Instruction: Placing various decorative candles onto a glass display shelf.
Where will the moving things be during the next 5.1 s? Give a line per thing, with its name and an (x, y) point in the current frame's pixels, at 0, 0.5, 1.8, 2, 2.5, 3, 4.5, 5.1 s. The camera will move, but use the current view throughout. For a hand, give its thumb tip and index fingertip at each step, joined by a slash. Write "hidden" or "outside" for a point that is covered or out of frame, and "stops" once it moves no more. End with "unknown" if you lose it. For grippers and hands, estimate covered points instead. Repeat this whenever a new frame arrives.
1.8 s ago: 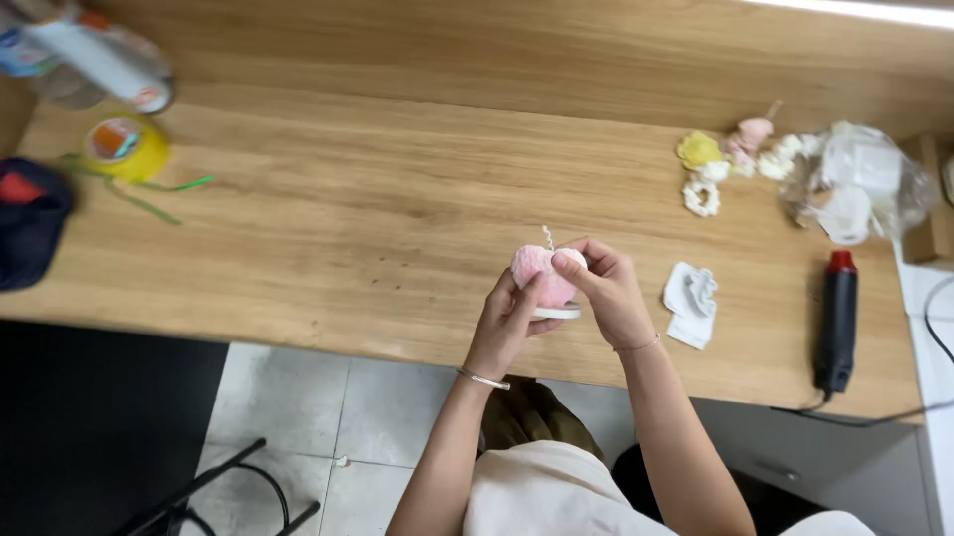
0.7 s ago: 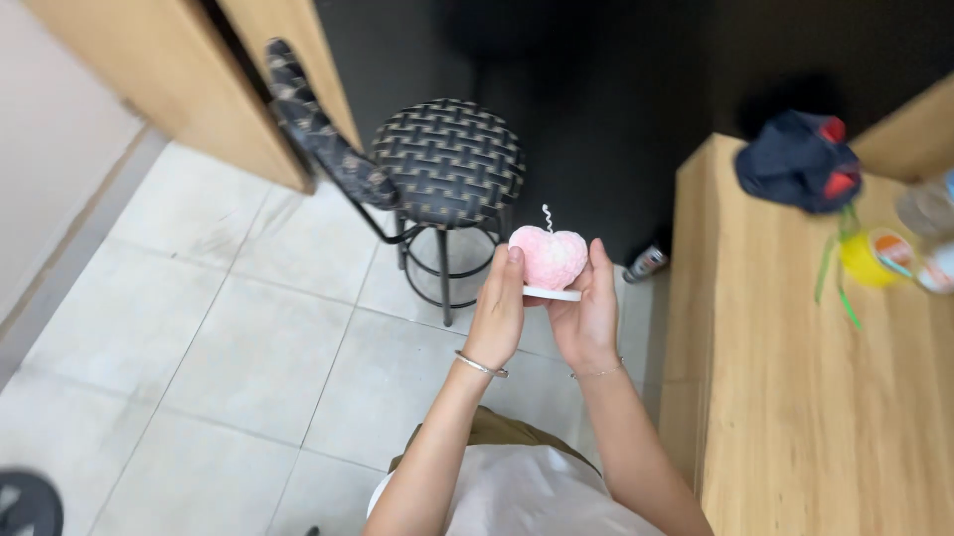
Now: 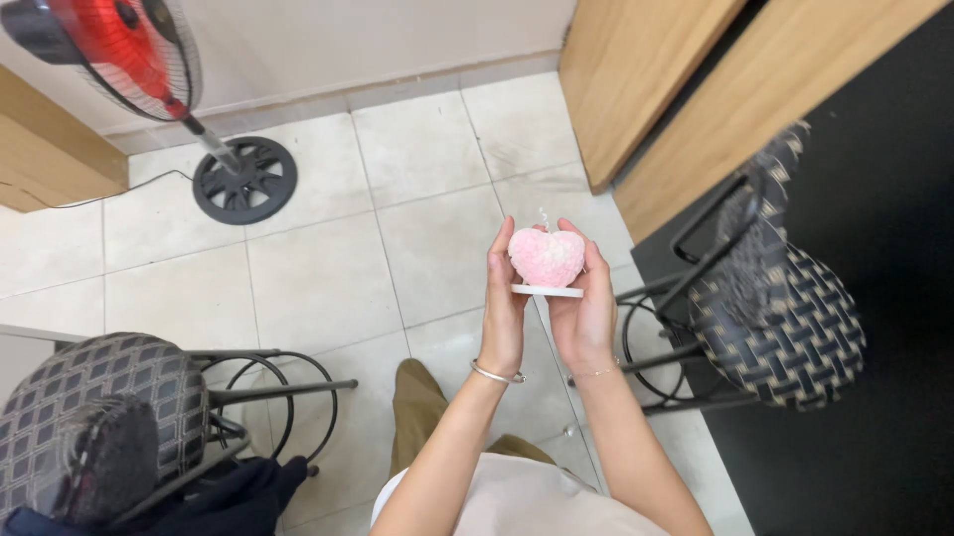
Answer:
pink heart candle: (546, 259) (284, 118) outside outside outside outside outside outside
left hand: (491, 255)/(510, 218) (212, 133)/(257, 101) outside outside outside outside outside outside
right hand: (593, 245)/(560, 222) (337, 96)/(309, 93) outside outside outside outside outside outside

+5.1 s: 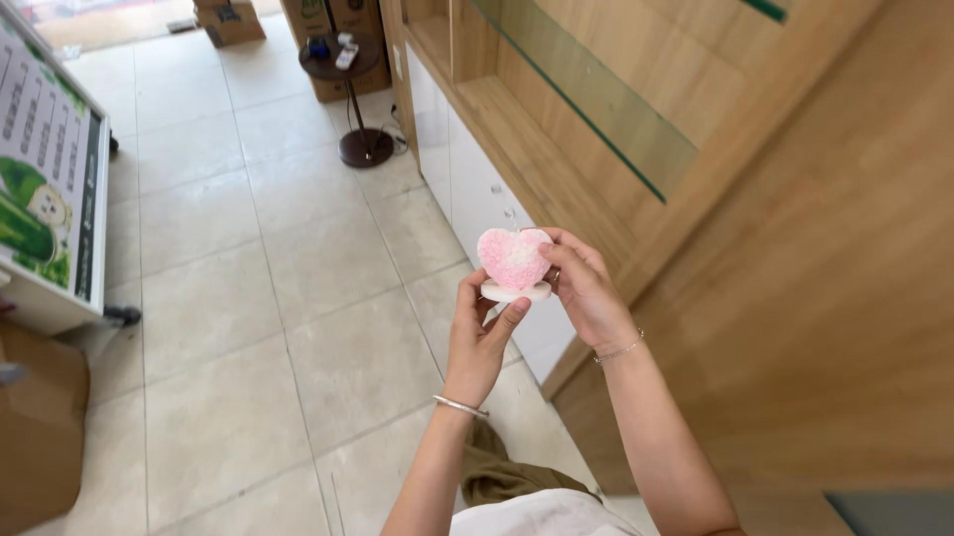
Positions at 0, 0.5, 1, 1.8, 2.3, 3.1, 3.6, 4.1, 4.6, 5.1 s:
pink heart candle: (514, 261) (436, 44) outside outside outside outside outside hidden hidden hidden
left hand: (523, 296)/(497, 264) (439, 76)/(429, 62) outside outside outside outside outside (455, 106)/(455, 116) (461, 291)/(469, 312) (633, 535)/outside
right hand: (549, 242)/(527, 237) (452, 46)/(453, 37) outside outside outside outside outside (403, 137)/(409, 136) (382, 335)/(391, 337) outside

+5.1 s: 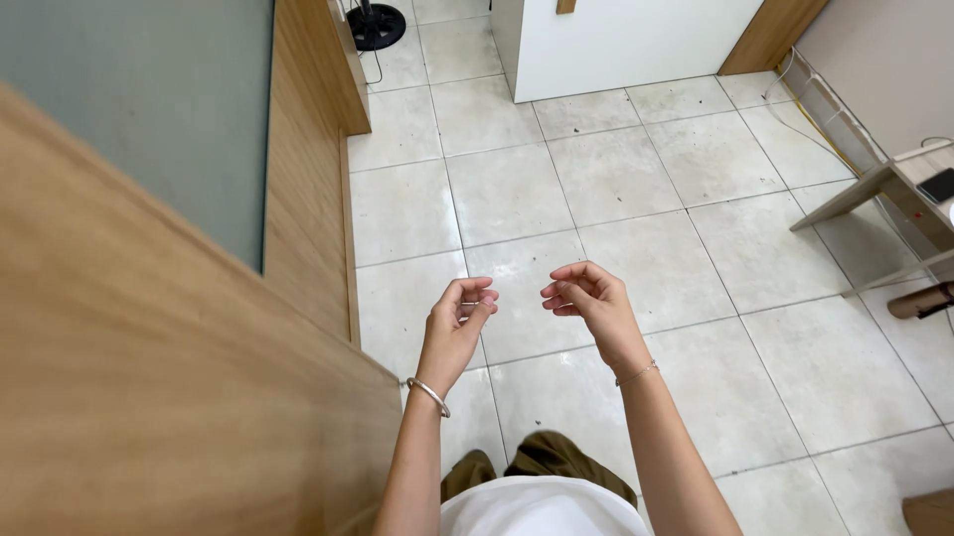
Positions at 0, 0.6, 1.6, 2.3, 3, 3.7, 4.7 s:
left hand: (489, 301)/(491, 285) (463, 66)/(463, 58) outside outside outside outside outside
right hand: (563, 282)/(554, 279) (518, 49)/(512, 49) outside outside outside outside outside

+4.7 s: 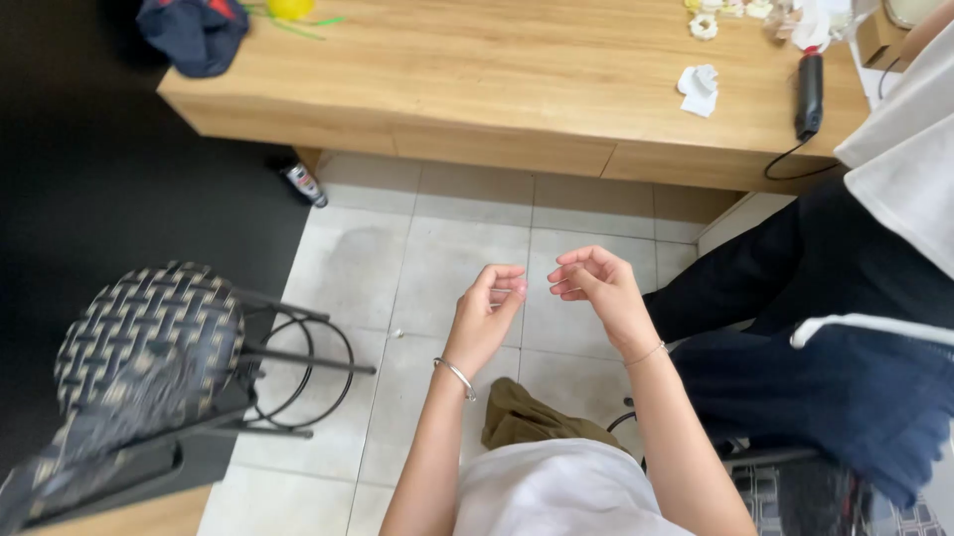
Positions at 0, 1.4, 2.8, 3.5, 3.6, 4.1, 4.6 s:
white figurine candle: (704, 18) (704, 18) (689, 29) (672, 1) outside (525, 41) (406, 213)
left hand: (523, 291)/(520, 275) (609, 25)/(614, 26) (657, 25)/(654, 25) (642, 4)/(626, 9) outside/(611, 3) (554, 50)/(495, 45) (453, 207)/(390, 232)
right hand: (570, 268)/(560, 262) (677, 49)/(674, 51) (691, 18)/(696, 17) outside outside (519, 8)/(509, 35) (373, 172)/(364, 201)

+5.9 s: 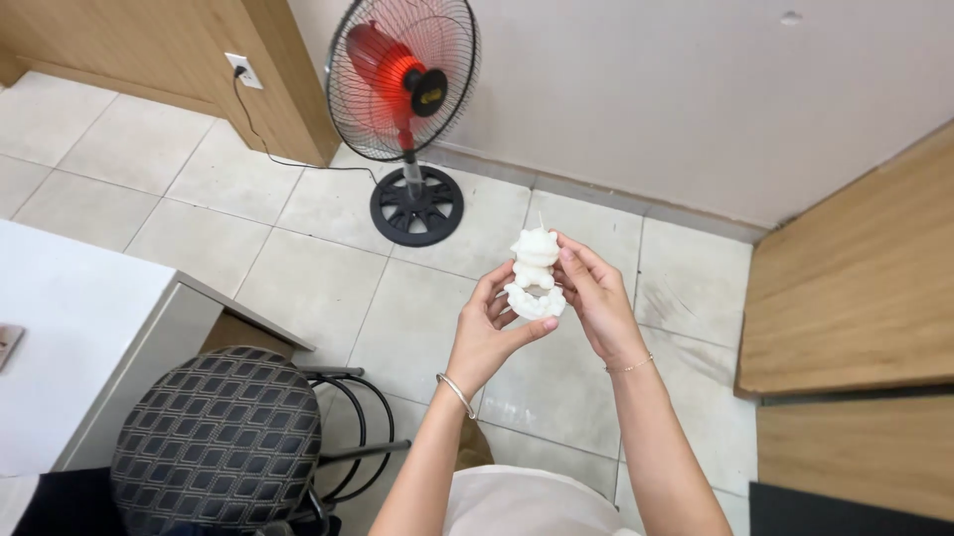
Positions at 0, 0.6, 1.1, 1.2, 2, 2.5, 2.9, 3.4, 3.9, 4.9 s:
white figurine candle: (534, 275) (333, 102) (177, 45) (139, 37) outside outside outside outside outside outside
left hand: (550, 327)/(515, 266) (360, 126)/(322, 110) (214, 55)/(170, 60) (173, 45)/(135, 54) outside outside outside outside outside outside
right hand: (568, 253)/(550, 235) (352, 79)/(339, 82) (185, 28)/(176, 36) (147, 22)/(138, 27) outside outside outside outside outside outside

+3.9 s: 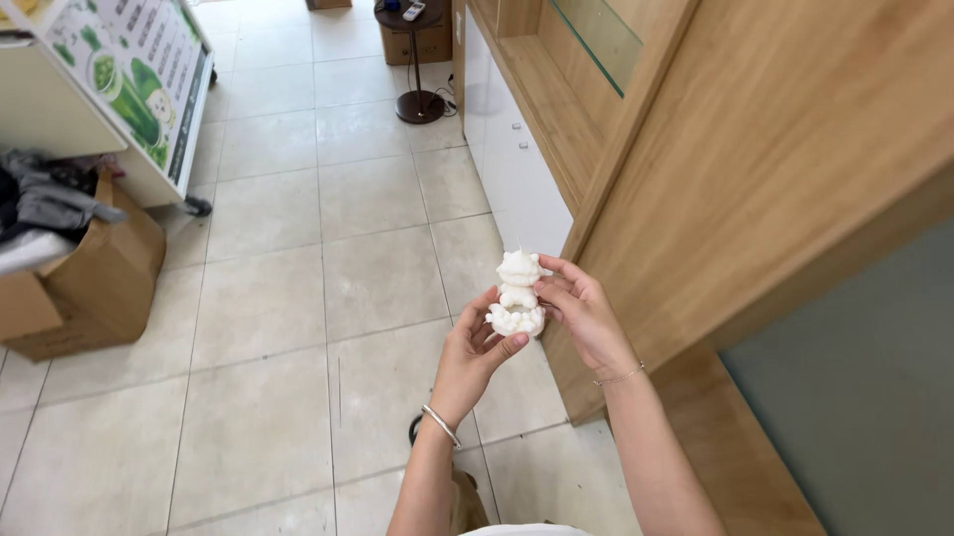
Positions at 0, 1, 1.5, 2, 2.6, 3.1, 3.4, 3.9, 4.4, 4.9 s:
white figurine candle: (517, 295) outside outside outside outside outside outside outside hidden hidden
left hand: (525, 336)/(500, 289) outside outside outside outside outside outside outside (496, 14)/(506, 10) (432, 176)/(430, 186)
right hand: (541, 281)/(532, 260) outside outside outside outside outside outside outside (475, 52)/(482, 57) (396, 203)/(405, 210)

